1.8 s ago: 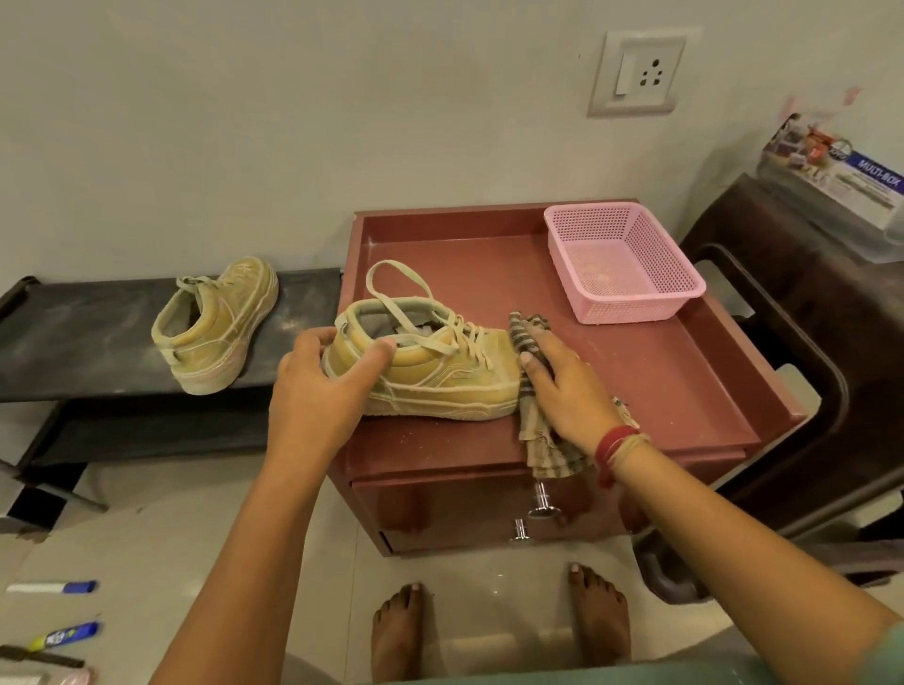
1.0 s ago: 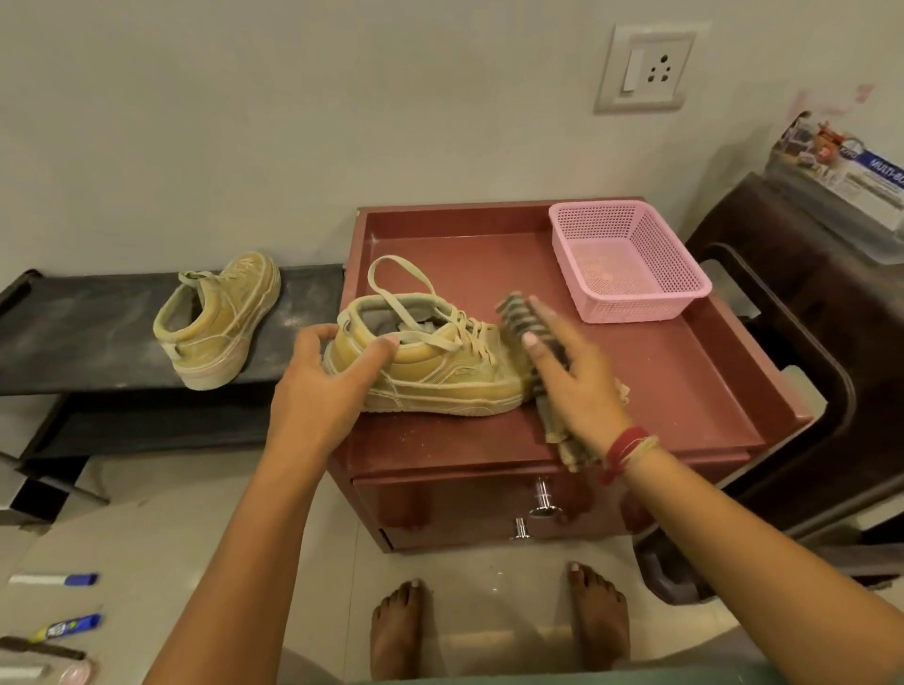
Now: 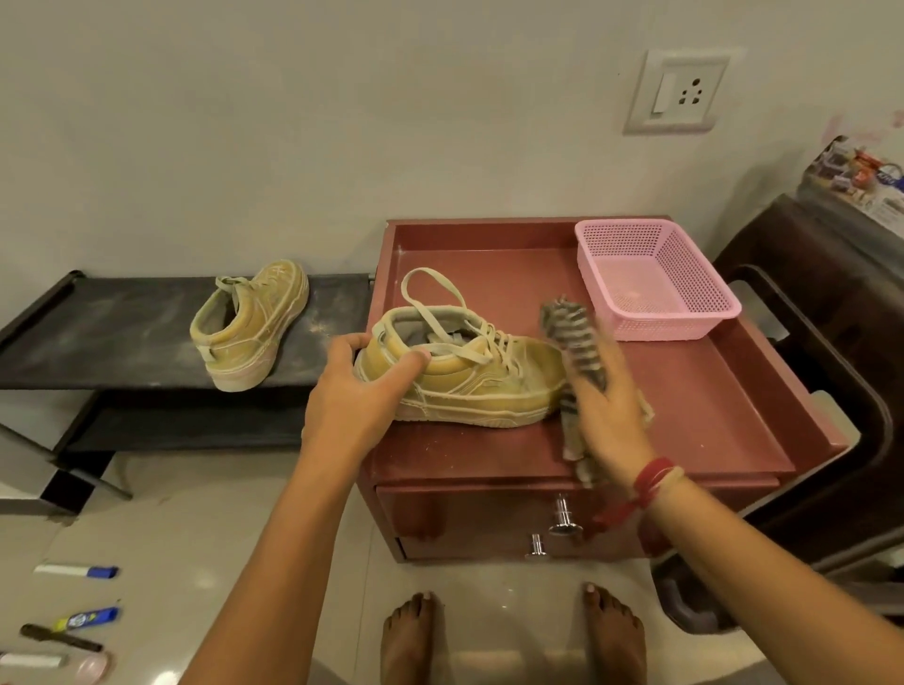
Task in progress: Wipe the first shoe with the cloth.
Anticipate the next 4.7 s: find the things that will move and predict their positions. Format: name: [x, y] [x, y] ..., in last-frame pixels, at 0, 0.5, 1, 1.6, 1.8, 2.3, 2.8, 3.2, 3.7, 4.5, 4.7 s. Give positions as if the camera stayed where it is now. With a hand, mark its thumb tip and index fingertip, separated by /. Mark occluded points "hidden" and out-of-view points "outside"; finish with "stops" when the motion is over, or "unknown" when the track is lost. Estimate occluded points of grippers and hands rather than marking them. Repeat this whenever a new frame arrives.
yellow lace-up sneaker: [459, 374] [439, 371] [497, 332] [511, 326] [482, 320] [484, 313] [480, 344] [458, 361] [457, 372] [461, 357] [452, 358]
striped checked cloth: [582, 374] [554, 380] [640, 293] [584, 348] [524, 367] [526, 342] [561, 370] [541, 386] [536, 394] [529, 382] [522, 392]
left hand: [421, 353]/[381, 333] [416, 346]/[352, 341] [517, 372]/[417, 248] [552, 384]/[450, 263] [537, 368]/[441, 255] [533, 362]/[462, 269] [524, 388]/[431, 294] [470, 393]/[394, 325] [470, 383]/[388, 291] [467, 363]/[364, 304] [472, 374]/[373, 305]
right hand: [556, 356]/[573, 314] [535, 380]/[534, 329] [650, 278]/[614, 190] [552, 310]/[513, 284] [483, 395]/[452, 351] [494, 361]/[469, 324] [537, 314]/[502, 299] [509, 339]/[490, 316] [507, 362]/[501, 313] [509, 372]/[510, 319] [494, 395]/[482, 340]

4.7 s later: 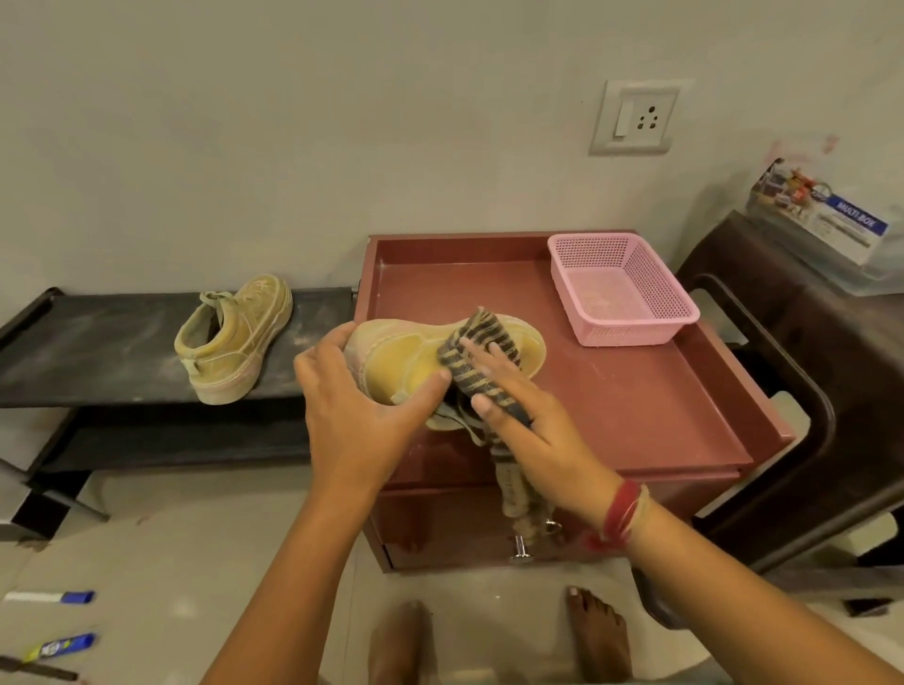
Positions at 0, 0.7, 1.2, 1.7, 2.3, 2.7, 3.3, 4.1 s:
yellow lace-up sneaker: [432, 363] [440, 366] [449, 364] [438, 362] [438, 362] [440, 361] [435, 382] [448, 378]
striped checked cloth: [497, 393] [502, 391] [516, 384] [502, 391] [496, 391] [504, 387] [471, 389] [506, 375]
left hand: [451, 376]/[357, 315] [463, 394]/[375, 318] [469, 392]/[375, 317] [449, 381]/[357, 320] [445, 379]/[361, 318] [458, 394]/[368, 318] [436, 433]/[384, 337] [457, 430]/[406, 327]
right hand: [471, 396]/[460, 346] [482, 384]/[463, 340] [490, 376]/[482, 328] [483, 384]/[480, 337] [476, 382]/[473, 333] [483, 367]/[479, 322] [455, 395]/[440, 362] [479, 371]/[473, 335]

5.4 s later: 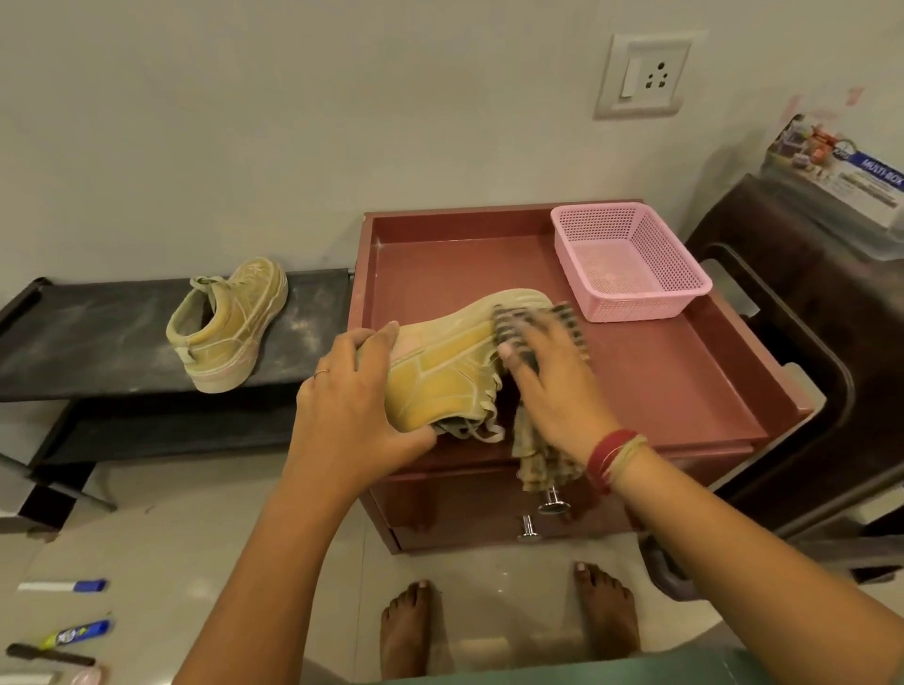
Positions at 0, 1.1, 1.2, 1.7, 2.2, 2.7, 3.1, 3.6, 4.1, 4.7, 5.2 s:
striped checked cloth: [541, 379] [487, 383] [481, 380] [491, 376] [515, 353] [508, 365] [578, 367] [554, 378] [552, 385] [466, 390] [555, 366]
left hand: [437, 427]/[394, 325] [456, 422]/[411, 328] [461, 419]/[409, 326] [456, 419]/[409, 322] [462, 419]/[409, 329] [459, 424]/[408, 330] [460, 412]/[404, 323] [455, 410]/[406, 321] [450, 410]/[408, 321] [429, 453]/[417, 337] [435, 430]/[407, 322]
right hand: [505, 338]/[507, 307] [440, 412]/[413, 368] [455, 392]/[425, 356] [448, 402]/[424, 355] [483, 342]/[469, 315] [463, 366]/[452, 337] [599, 298]/[599, 282] [525, 351]/[505, 308] [524, 341]/[511, 304] [411, 421]/[391, 387] [541, 301]/[545, 280]

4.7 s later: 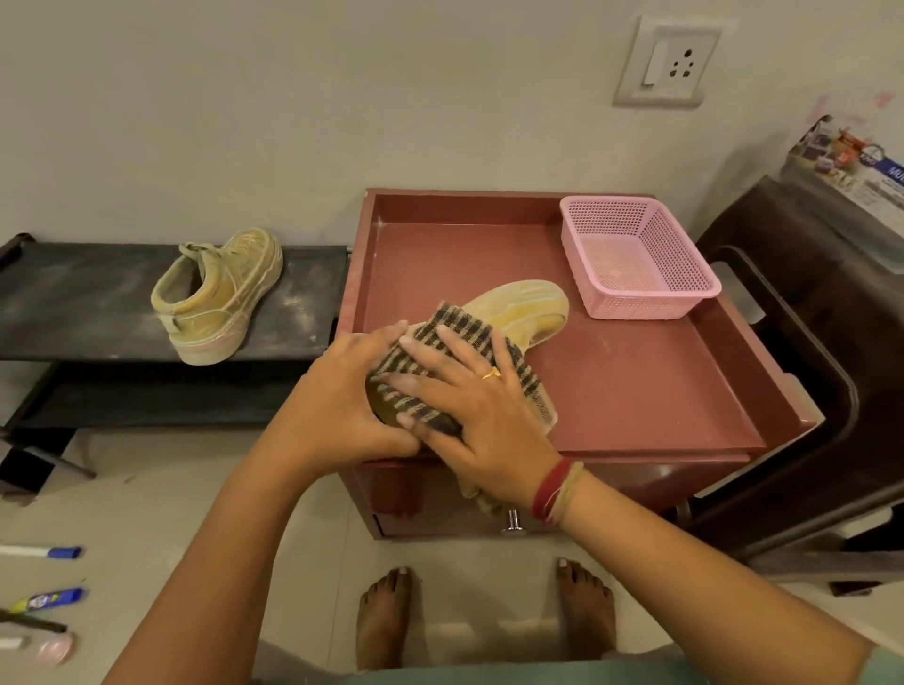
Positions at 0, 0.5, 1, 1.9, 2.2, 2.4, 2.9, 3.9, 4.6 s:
yellow lace-up sneaker: [466, 346] [451, 351] [449, 345] [444, 341] [435, 353] [438, 347] [418, 340] [412, 334] [422, 342]
striped checked cloth: [463, 380] [556, 362] [557, 356] [546, 358] [516, 351] [546, 361] [546, 349] [542, 372] [562, 359]
left hand: [421, 444]/[415, 321] [429, 420]/[407, 305] [437, 395]/[409, 307] [415, 389]/[394, 312] [407, 383]/[391, 315] [408, 367]/[388, 314] [356, 296]/[367, 326] [352, 396]/[365, 275] [387, 317]/[325, 382]
right hand: [404, 409]/[385, 372] [548, 293]/[553, 271] [556, 299]/[552, 285] [544, 305]/[549, 275] [496, 332]/[491, 286] [537, 298]/[542, 272] [544, 287]/[530, 281] [499, 342]/[495, 298] [551, 306]/[542, 285]

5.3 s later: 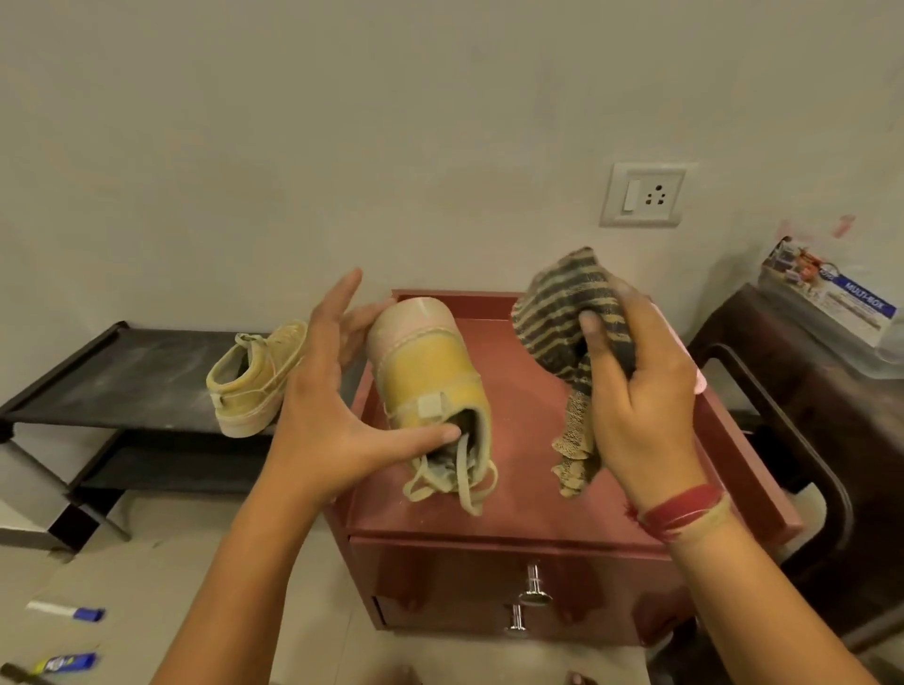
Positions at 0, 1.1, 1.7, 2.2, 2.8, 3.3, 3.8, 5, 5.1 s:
yellow lace-up sneaker: [431, 384] [377, 427] [365, 420] [318, 436] [373, 450] [389, 457] [394, 454] [410, 450] [411, 447]
striped checked cloth: [573, 346] [388, 381] [406, 398] [405, 447] [421, 441] [435, 440] [450, 426] [464, 437] [489, 441]
left hand: [460, 436]/[373, 277] [409, 485]/[337, 320] [383, 470]/[341, 337] [341, 489]/[284, 369] [368, 504]/[342, 398] [387, 524]/[353, 401] [388, 510]/[362, 400] [402, 531]/[393, 431] [404, 517]/[391, 420]
right hand: [588, 319]/[588, 273] [369, 391]/[346, 344] [387, 392]/[370, 351] [369, 402]/[361, 377] [375, 430]/[373, 395] [372, 431]/[370, 402] [426, 417]/[427, 386] [434, 444]/[426, 404] [458, 417]/[459, 378]

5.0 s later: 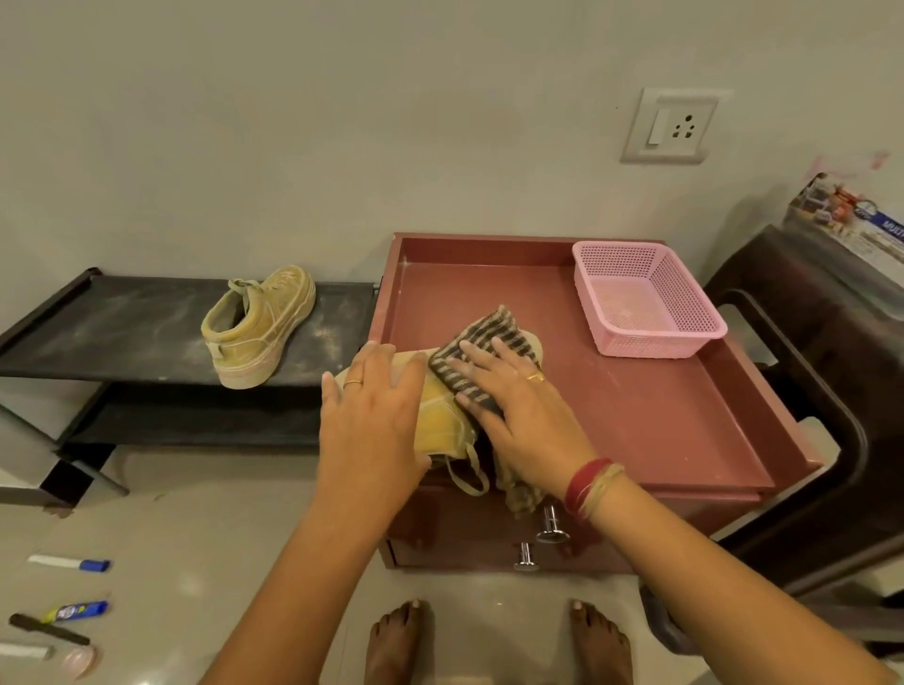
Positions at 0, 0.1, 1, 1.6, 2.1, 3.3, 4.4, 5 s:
yellow lace-up sneaker: [434, 395] [435, 392] [437, 377] [436, 372] [430, 375] [438, 379] [422, 383] [423, 381]
striped checked cloth: [492, 381] [516, 385] [539, 402] [531, 399] [528, 391] [559, 386] [440, 359] [502, 369]
left hand: [428, 476]/[415, 376] [429, 462]/[413, 365] [456, 456]/[436, 358] [483, 439]/[443, 367] [484, 436]/[475, 317] [478, 453]/[484, 334] [406, 454]/[343, 304] [405, 442]/[387, 316]
right hand: [461, 389]/[449, 348] [484, 361]/[482, 321] [522, 342]/[528, 317] [509, 345]/[515, 310] [505, 332]/[506, 307] [576, 329]/[561, 326] [422, 331]/[419, 283] [472, 359]/[473, 323]

